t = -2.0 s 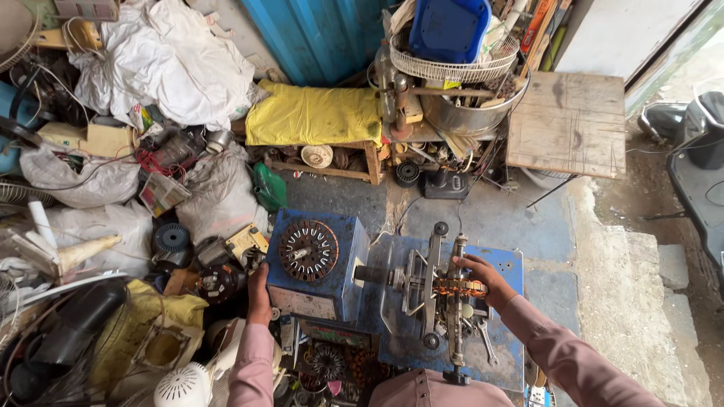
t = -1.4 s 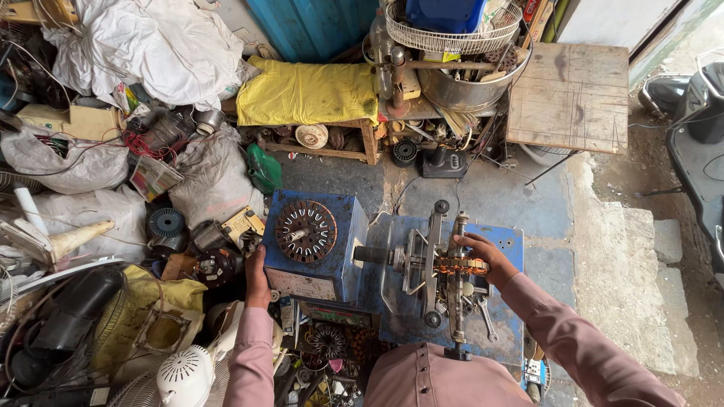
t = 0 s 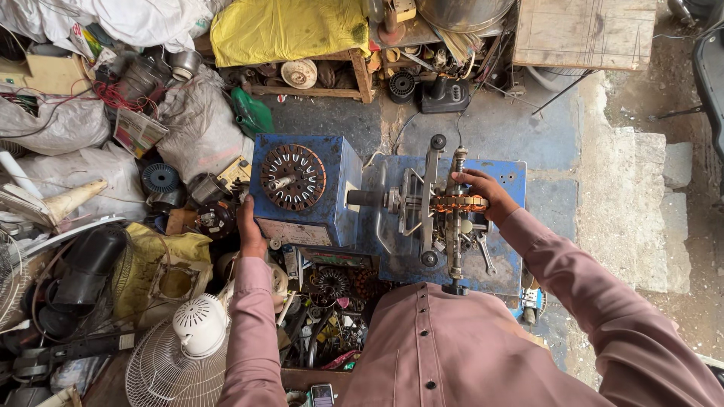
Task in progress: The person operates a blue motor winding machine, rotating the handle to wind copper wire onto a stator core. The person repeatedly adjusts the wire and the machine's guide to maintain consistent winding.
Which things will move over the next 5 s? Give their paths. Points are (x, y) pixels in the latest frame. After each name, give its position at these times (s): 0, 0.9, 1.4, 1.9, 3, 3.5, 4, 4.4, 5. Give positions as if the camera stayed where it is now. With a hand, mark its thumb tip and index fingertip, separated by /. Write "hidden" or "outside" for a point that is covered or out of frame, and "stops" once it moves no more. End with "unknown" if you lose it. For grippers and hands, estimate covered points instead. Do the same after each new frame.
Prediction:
copper-wound stator core: (458, 203) (459, 206) (459, 207) (458, 208) (454, 212) (457, 232) (456, 233) (453, 228) (445, 225)
left hand: (247, 197)/(257, 191) (246, 201)/(257, 195) (243, 204)/(252, 196) (240, 205)/(252, 197) (235, 207)/(243, 200) (240, 228)/(247, 219) (243, 230)/(252, 223) (238, 225)/(247, 220) (232, 223)/(239, 217)
right hand: (455, 176)/(459, 171) (458, 178)/(461, 174) (457, 179)/(459, 175) (455, 179)/(459, 175) (452, 183)/(460, 185) (455, 203)/(461, 202) (456, 205)/(458, 208) (452, 201)/(453, 204) (443, 196)/(446, 201)

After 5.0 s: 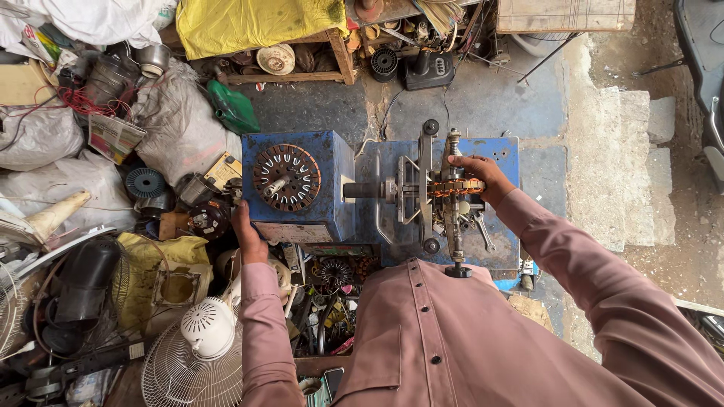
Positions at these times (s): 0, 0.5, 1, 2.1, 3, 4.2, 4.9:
copper-wound stator core: (456, 188) (454, 188) (453, 189) (453, 192) (456, 194) (484, 204) (483, 211)
left hand: (242, 206)/(248, 200) (240, 204)/(248, 199) (239, 205)/(247, 200) (237, 207)/(244, 201) (260, 235)/(266, 236) (476, 179)/(464, 180) (461, 249)/(458, 251)
right hand: (452, 158)/(455, 163) (451, 159)/(455, 163) (451, 160)/(454, 165) (450, 163)/(453, 167) (461, 180)/(482, 170) (495, 193)/(479, 196) (476, 237)/(472, 226)

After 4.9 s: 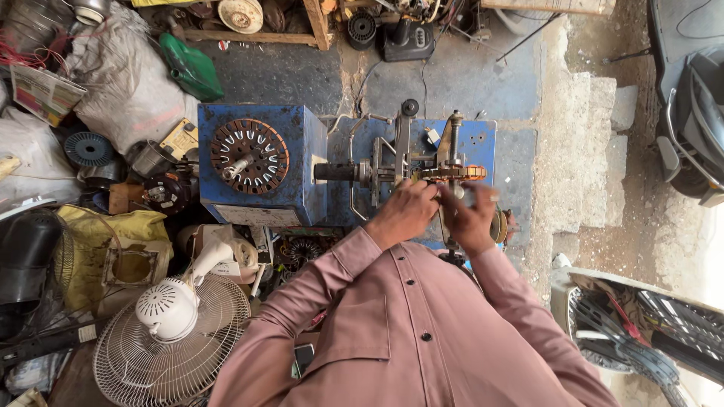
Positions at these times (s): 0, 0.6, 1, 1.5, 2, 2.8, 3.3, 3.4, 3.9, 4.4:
copper-wound stator core: (455, 173) (455, 173) (454, 170) (446, 170) (442, 177) (448, 185) (446, 183) (444, 182) (441, 178) (437, 170)
left hand: (432, 210)/(429, 212) (445, 125)/(436, 129) (435, 120)/(432, 126) (440, 117)/(439, 121) (445, 122)/(445, 127) (152, 178)/(169, 171) (192, 198)/(185, 195) (182, 219)/(170, 221) (323, 238)/(336, 237) (282, 226)/(295, 220)
right hand: (447, 199)/(443, 187) (476, 181)/(479, 173) (467, 162)/(462, 160) (462, 151)/(456, 145) (449, 181)/(440, 169) (463, 143)/(457, 149) (440, 149)/(439, 149) (434, 157)/(439, 151) (432, 154)/(441, 146) (429, 148)/(436, 139)

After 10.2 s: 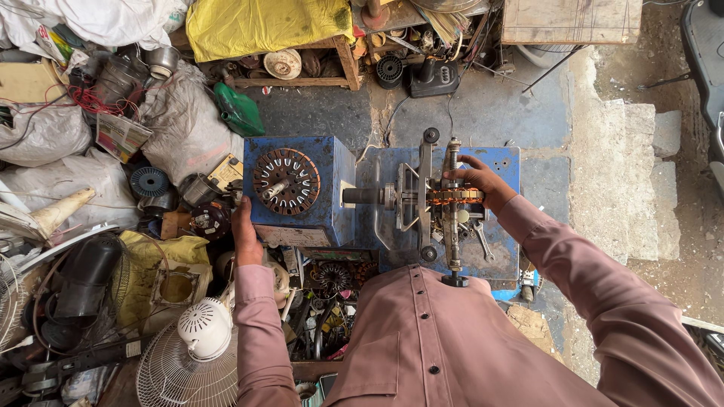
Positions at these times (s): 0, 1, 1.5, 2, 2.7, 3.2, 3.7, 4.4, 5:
copper-wound stator core: (456, 197) (457, 195) (456, 197) (455, 197) (456, 197) (455, 196) (455, 195) (459, 191) (457, 181)
left hand: (245, 199)/(256, 196) (246, 198)/(256, 193) (244, 199)/(254, 195) (244, 201)/(253, 197) (243, 201)/(254, 196) (243, 200)/(254, 197) (244, 198)/(253, 195) (252, 192)/(259, 189) (257, 180)/(265, 178)
right hand: (449, 176)/(454, 157) (450, 175)/(455, 157) (450, 175)/(454, 157) (449, 176)/(453, 158) (449, 176)/(453, 157) (448, 175)/(453, 156) (448, 175)/(454, 157) (453, 170)/(456, 153) (451, 159)/(453, 143)

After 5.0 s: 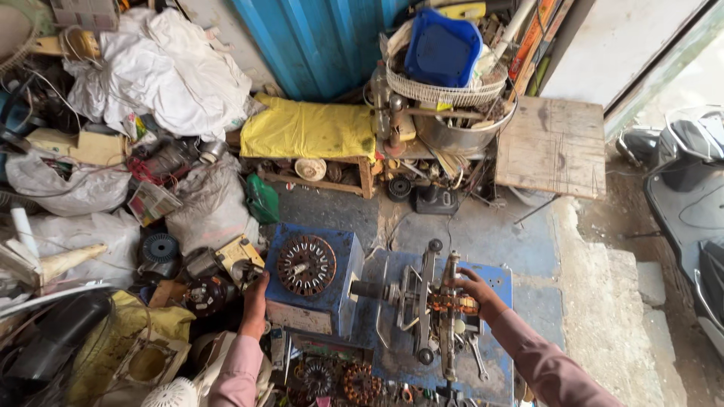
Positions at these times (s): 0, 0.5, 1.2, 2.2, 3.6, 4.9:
copper-wound stator core: (452, 304) (456, 298) (456, 295) (455, 310) (453, 311) (450, 323)
left hand: (266, 272)/(273, 270) (269, 266)/(277, 274) (269, 262)/(276, 268) (251, 276)/(255, 288) (247, 278)/(252, 289) (235, 293)/(239, 292)
right hand: (447, 282)/(450, 267) (450, 277)/(451, 264) (452, 276)/(454, 262) (451, 288)/(454, 273) (449, 289)/(453, 273) (445, 299)/(449, 283)

